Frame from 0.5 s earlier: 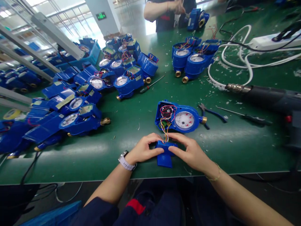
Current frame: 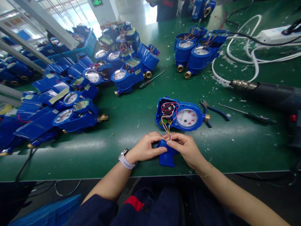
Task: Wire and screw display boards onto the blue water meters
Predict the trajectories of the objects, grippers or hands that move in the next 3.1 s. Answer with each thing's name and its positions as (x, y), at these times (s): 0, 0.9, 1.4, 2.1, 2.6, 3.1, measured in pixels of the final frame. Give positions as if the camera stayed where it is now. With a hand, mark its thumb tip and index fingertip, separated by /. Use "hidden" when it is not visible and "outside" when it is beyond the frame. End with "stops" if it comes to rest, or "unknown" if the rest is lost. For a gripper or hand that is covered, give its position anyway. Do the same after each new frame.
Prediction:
small blue wired display module: (166, 153) (166, 143) (166, 148) (166, 155) (170, 159) (173, 161)

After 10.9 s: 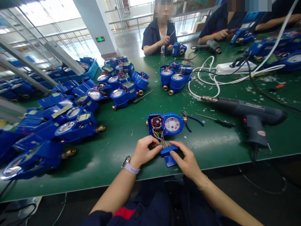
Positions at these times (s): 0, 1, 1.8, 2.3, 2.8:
right hand: (172, 151)/(170, 143) (167, 151)/(164, 141) (161, 150)/(159, 134) (162, 150)/(162, 132) (164, 147)/(167, 143)

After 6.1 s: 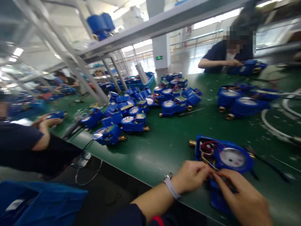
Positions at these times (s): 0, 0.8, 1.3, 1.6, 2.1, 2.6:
left hand: (209, 169)/(215, 177) (217, 172)/(211, 174) (213, 173)/(210, 177) (213, 174)/(210, 177) (212, 175)/(210, 179) (211, 177)/(209, 178)
right hand: (215, 178)/(216, 175) (224, 178)/(216, 178) (221, 181)/(217, 183) (220, 178)/(216, 183) (241, 185)/(234, 180) outside

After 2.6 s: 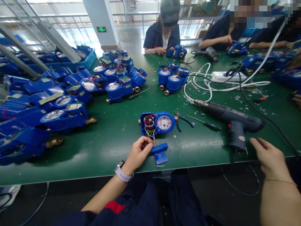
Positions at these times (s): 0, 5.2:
small blue wired display module: (160, 153) (167, 149)
left hand: (153, 143)/(152, 144) (139, 159)/(138, 155)

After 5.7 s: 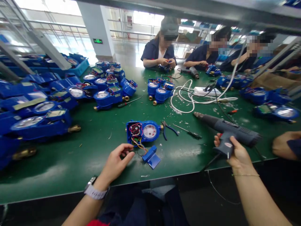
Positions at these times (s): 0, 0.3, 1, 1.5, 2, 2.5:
dark gray heat gun: (229, 133) (217, 129) (205, 130) stops
small blue wired display module: (151, 157) (150, 156) (148, 155) (145, 158) stops
left hand: (133, 152)/(133, 148) (138, 150)/(137, 149) (140, 148)/(138, 151) (140, 149)/(137, 153) (139, 149)/(134, 154) (137, 147)/(133, 152)
right hand: (229, 139)/(221, 134) (220, 137)/(221, 135) (144, 152)/(143, 149) (142, 150)/(140, 152) (140, 149)/(138, 151) (143, 148)/(142, 150)

